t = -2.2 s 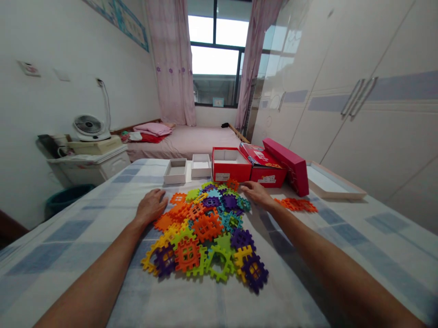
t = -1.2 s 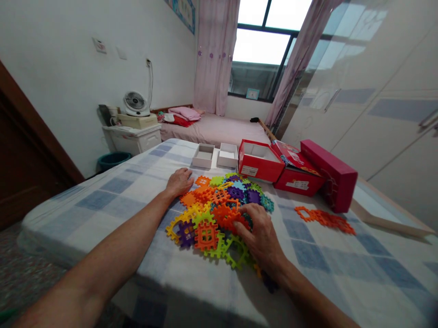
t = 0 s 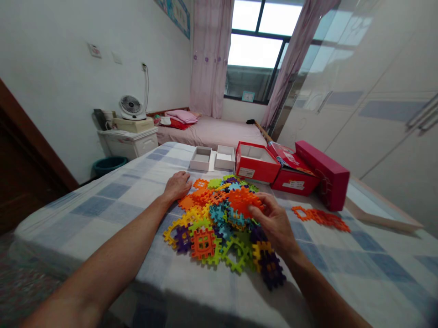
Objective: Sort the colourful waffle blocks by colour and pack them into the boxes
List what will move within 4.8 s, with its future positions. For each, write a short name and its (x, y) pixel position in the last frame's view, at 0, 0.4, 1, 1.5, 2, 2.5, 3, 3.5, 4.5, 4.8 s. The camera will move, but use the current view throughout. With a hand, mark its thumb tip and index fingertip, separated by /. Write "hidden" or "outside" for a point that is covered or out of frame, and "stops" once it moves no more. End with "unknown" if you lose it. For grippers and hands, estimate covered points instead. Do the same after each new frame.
bunch of orange waffle blocks: (243, 201) (304, 213) (300, 213) (300, 213) (300, 213) (300, 213) hidden hidden hidden hidden
bunch of orange waffle blocks: (217, 197) (217, 197) (215, 196) (222, 184) (198, 195) (191, 194) (295, 206) (296, 213) stops
right hand: (253, 205)/(251, 201) (313, 204)/(317, 202) (218, 206)/(216, 195) (230, 178)/(226, 182) (202, 193)/(206, 190) (201, 188)/(200, 183) (293, 198)/(293, 195) (243, 188)/(240, 184) (195, 181)/(196, 180) (195, 184)/(196, 180)

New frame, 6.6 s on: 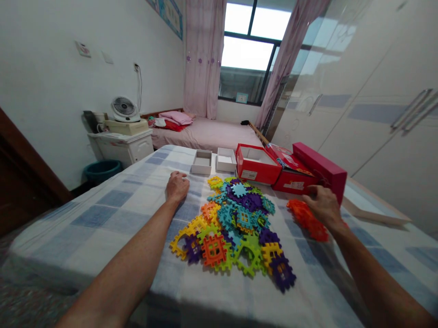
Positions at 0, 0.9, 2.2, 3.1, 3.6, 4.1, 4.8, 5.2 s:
orange window waffle block: (214, 251) (214, 251) (309, 210) hidden hidden hidden hidden hidden
purple window waffle blocks: (282, 272) (282, 272) (282, 272) (282, 272) (282, 272) (282, 272) (268, 228) (267, 227)
yellow window waffle block: (271, 255) (271, 255) (271, 255) (271, 255) (271, 255) (271, 255) (249, 233) (250, 234)
left hand: (184, 179)/(187, 176) (186, 180)/(188, 176) (207, 180)/(211, 176) (217, 192)/(217, 192) (208, 281)/(228, 230) (223, 230)/(230, 207) (194, 176)/(196, 178) (194, 176)/(195, 180)
right hand: (300, 194)/(301, 188) (214, 203)/(211, 201) (304, 205)/(305, 203) (293, 207)/(291, 197) (244, 202)/(240, 196) (279, 227)/(273, 210) (265, 227)/(257, 213) (266, 207)/(259, 200)

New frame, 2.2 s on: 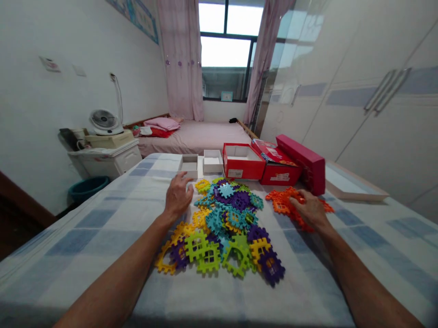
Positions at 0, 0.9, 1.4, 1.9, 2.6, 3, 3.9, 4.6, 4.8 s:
purple window waffle blocks: (272, 267) (272, 267) (272, 267) (272, 267) (253, 226) (254, 224) (266, 229) (261, 220) (262, 220)
yellow window waffle block: (260, 251) (260, 251) (260, 251) (260, 251) (236, 233) stops
green arch waffle block: (237, 257) (237, 257) (237, 257) (237, 257) (230, 260) stops
left hand: (192, 186)/(196, 180) (203, 196)/(204, 196) (195, 290)/(213, 234) (208, 235)/(214, 210) (178, 183)/(182, 184) (179, 183)/(182, 187) (181, 185)/(182, 190) stops
right hand: (290, 196)/(291, 193) (279, 200)/(276, 190) (230, 202)/(227, 196) (264, 223)/(258, 207) (250, 225)/(242, 212) (251, 204)/(244, 198) (262, 226)/(259, 219) (255, 215)/(256, 209) (255, 215)/(254, 209)

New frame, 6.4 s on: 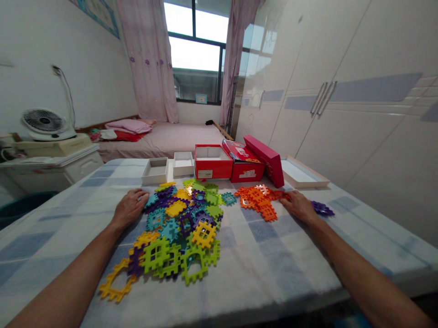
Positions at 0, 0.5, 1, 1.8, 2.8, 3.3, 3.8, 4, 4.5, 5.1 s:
bunch of purple waffle blocks: hidden hidden (200, 219) (199, 218) (201, 211) (179, 226) (184, 224) (188, 214) (304, 199) (296, 204)
right hand: (280, 198)/(281, 195) (284, 189)/(281, 195) (217, 223)/(198, 217) (211, 224)/(206, 213) (212, 209)/(213, 210) (192, 225)/(188, 220) (197, 222)/(191, 215) (200, 210)/(199, 208) (304, 196)/(302, 192) (213, 210)/(207, 204)

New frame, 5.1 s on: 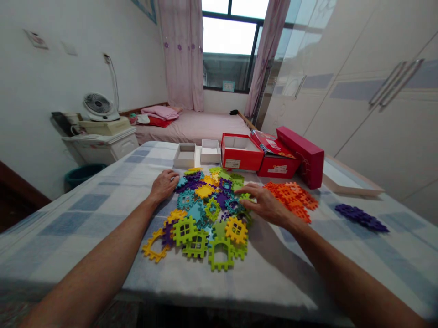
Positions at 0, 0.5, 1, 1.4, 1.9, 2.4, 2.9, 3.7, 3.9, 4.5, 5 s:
bunch of purple waffle blocks: (224, 198) (224, 200) (225, 201) (227, 198) (228, 206) (226, 205) (231, 199) (351, 202) (334, 202) stops
yellow window waffle block: (236, 230) (236, 230) (236, 230) (234, 221) (232, 232) stops
right hand: (242, 200)/(235, 194) (228, 203)/(226, 193) (232, 218)/(223, 211) (229, 214)/(227, 212) (229, 206)/(227, 202) (229, 203)/(224, 199) (238, 198)/(224, 193) (359, 198)/(347, 190) (337, 191)/(329, 184) (236, 213)/(242, 205) (230, 184)/(233, 179)

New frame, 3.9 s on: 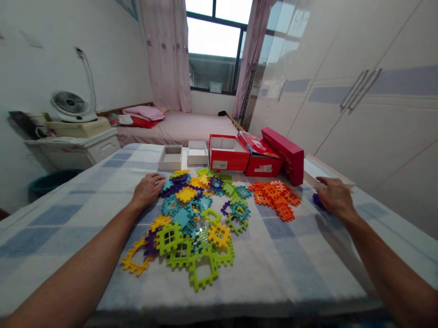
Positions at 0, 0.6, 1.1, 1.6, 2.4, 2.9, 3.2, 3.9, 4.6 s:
bunch of purple waffle blocks: (216, 183) (216, 183) (217, 184) (215, 181) (274, 189) (317, 196) stops
yellow waffle block: (186, 194) (186, 194) (186, 194) (186, 194) (186, 194) (186, 194) (184, 195) (196, 182) hidden
right hand: (316, 186)/(309, 180) (224, 214)/(229, 206) (217, 185)/(220, 180) (209, 183)/(212, 176) unknown

